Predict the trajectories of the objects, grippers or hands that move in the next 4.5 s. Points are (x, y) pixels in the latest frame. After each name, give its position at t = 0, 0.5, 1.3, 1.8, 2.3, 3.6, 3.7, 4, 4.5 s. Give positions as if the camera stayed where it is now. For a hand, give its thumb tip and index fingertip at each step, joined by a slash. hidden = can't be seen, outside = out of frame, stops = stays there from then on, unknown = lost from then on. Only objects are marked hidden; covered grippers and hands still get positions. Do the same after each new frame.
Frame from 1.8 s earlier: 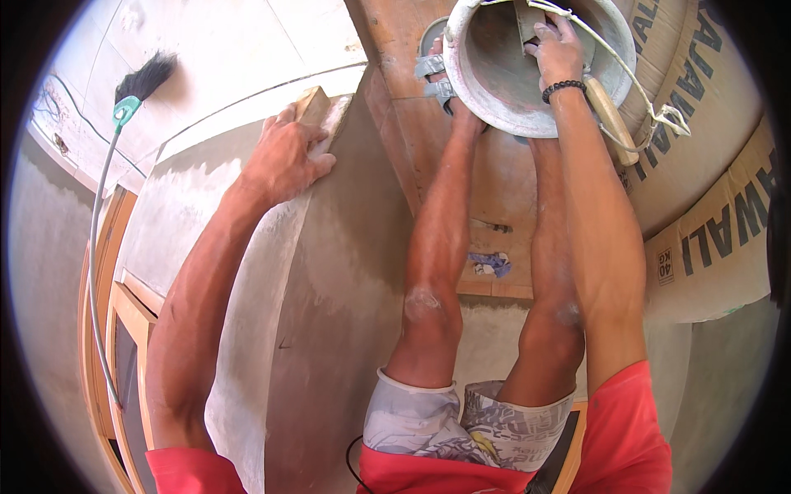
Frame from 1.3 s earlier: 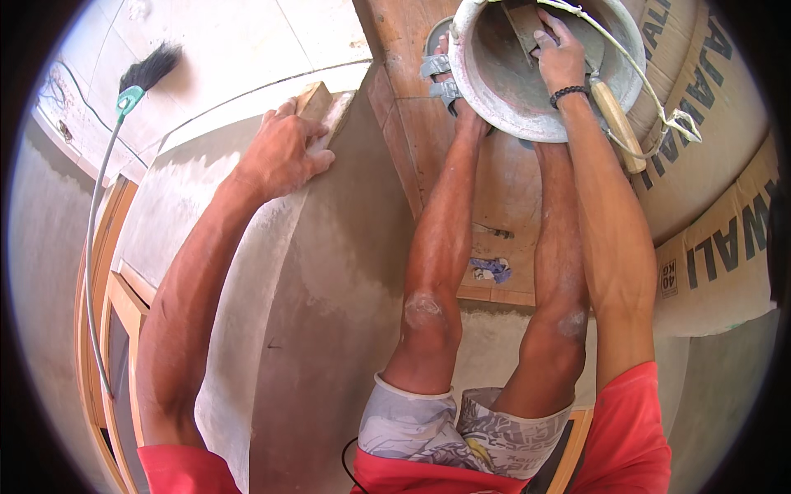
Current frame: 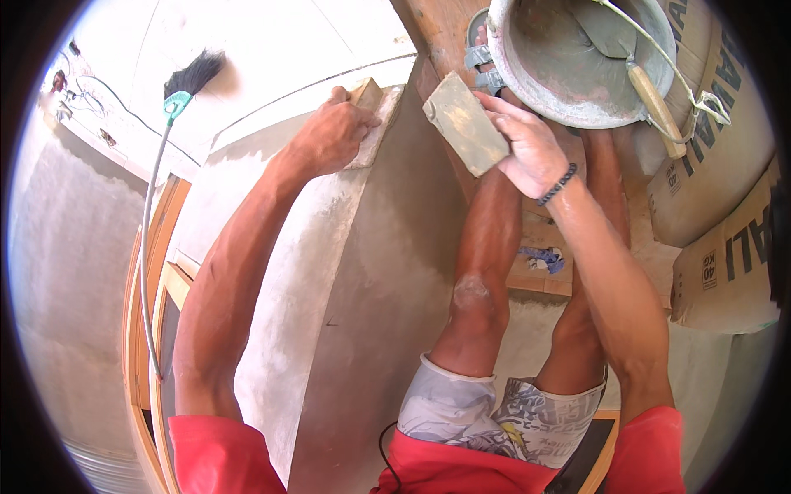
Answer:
small cement-coated wooden float: (466, 123) (438, 115) (410, 118) (438, 96) (415, 125) (423, 102) (422, 103) (407, 114) (398, 104)
left hand: (360, 132)/(374, 124) (356, 135)/(374, 123) (360, 136)/(377, 121) (359, 135)/(375, 122) (359, 137)/(376, 121) (364, 134)/(370, 106) (365, 134)/(370, 103) (368, 131)/(361, 96) (368, 132)/(361, 97)
right hand: (489, 116)/(471, 98) (457, 112)/(456, 98) (419, 118)/(430, 99) (450, 90)/(454, 82) (431, 112)/(433, 102) (433, 85)/(436, 101) (431, 84)/(435, 102) (420, 97)/(424, 111) (397, 118)/(414, 110)

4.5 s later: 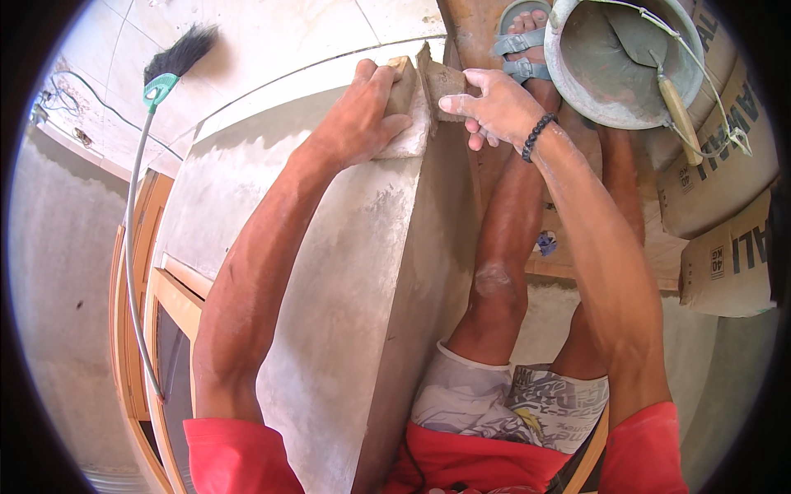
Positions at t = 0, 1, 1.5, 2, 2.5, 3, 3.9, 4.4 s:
small cement-coated wooden float: (438, 90) (451, 116) (498, 153) (462, 105) (420, 106) (465, 98) (467, 95) (437, 108)
right hand: (441, 106)/(451, 97) (459, 101)/(463, 93) (513, 128)/(496, 125) (480, 87)/(469, 98) (439, 92)/(440, 107) (471, 90)/(479, 77) (480, 81)/(481, 76) (453, 99)/(464, 88)

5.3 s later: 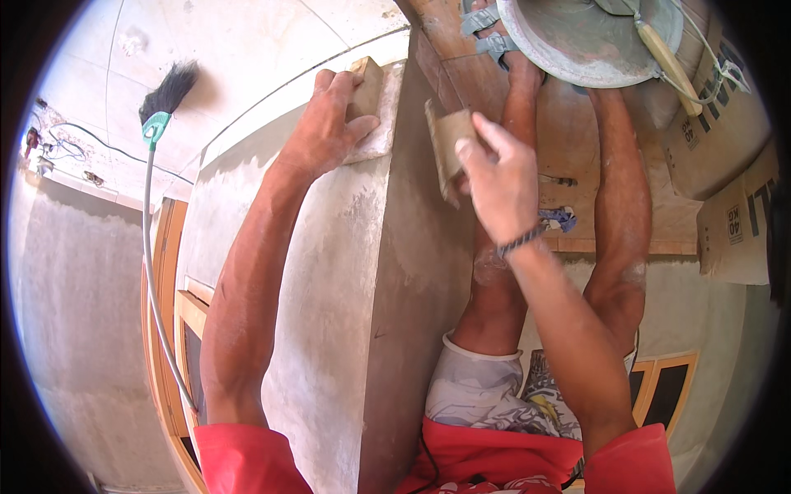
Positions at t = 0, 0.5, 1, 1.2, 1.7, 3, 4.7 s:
small cement-coated wooden float: (447, 148) (415, 133) (432, 96) (409, 158) (440, 142) (422, 182) outside
right hand: (461, 138)/(469, 121) (427, 123)/(438, 108) (447, 82)/(449, 72) (426, 141)/(437, 121) (453, 133)/(457, 116) (441, 186)/(450, 160) outside

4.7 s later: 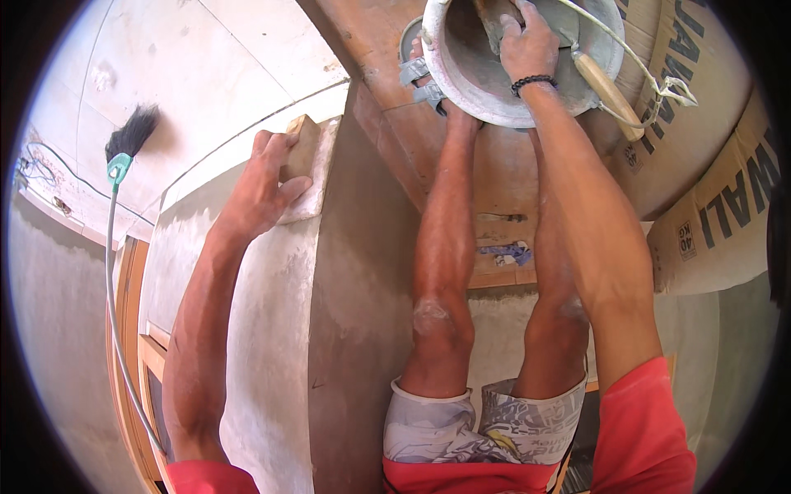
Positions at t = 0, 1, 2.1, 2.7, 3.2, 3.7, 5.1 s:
small cement-coated wooden float: (494, 21) (480, 46) (331, 194) (360, 170) (388, 169) (341, 184) (384, 124)
right hand: (507, 19)/(517, 3) (503, 35)/(492, 25) (342, 201)/(354, 164) (378, 159)/(378, 140) (401, 157)/(399, 140) (357, 182)/(368, 153) (394, 109)/(393, 102)

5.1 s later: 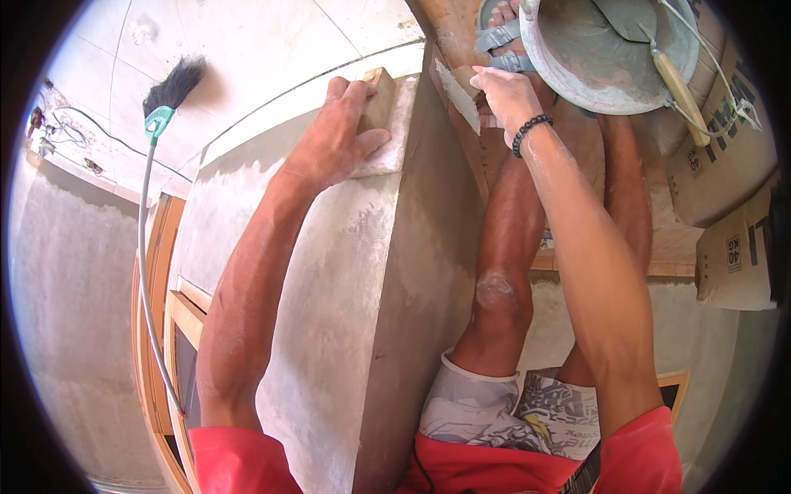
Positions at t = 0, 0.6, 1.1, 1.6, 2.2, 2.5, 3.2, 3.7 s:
small cement-coated wooden float: (460, 94) (437, 139) (470, 158) (423, 174) (444, 142) (425, 180) (420, 183) (433, 135)
right hand: (473, 80)/(469, 73) (455, 125)/(452, 112) (492, 148)/(483, 133) (434, 176)/(446, 141) (461, 137)/(460, 116) (448, 181)/(448, 152) (437, 185)/(443, 156) (452, 130)/(453, 114)

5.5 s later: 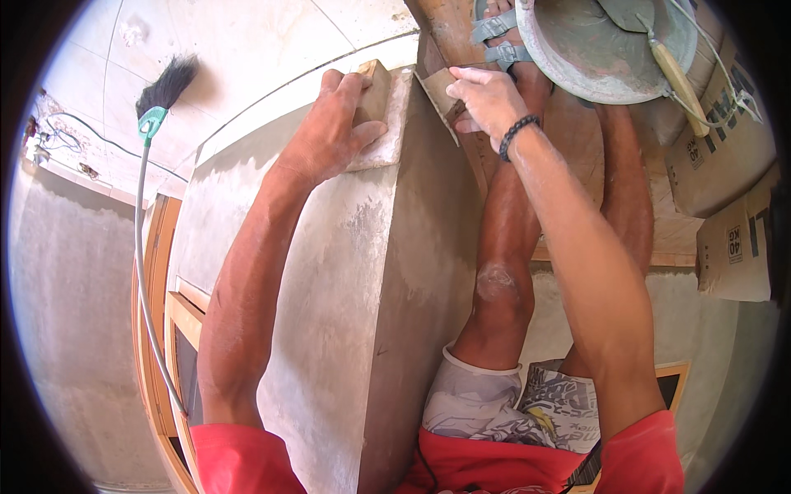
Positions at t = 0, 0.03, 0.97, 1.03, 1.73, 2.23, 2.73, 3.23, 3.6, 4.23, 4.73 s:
small cement-coated wooden float: (440, 96) (438, 103) (456, 128) (452, 129) (442, 104) (443, 105) (419, 176) (463, 142) (438, 153) (450, 177) (445, 111)
right hand: (452, 88)/(450, 72) (450, 93)/(449, 78) (472, 107)/(470, 128) (469, 107)/(468, 129) (459, 84)/(460, 79) (453, 94)/(453, 83) (435, 175)/(445, 154) (483, 131)/(480, 119) (453, 151)/(468, 125) (463, 174)/(469, 149) (455, 98)/(455, 91)

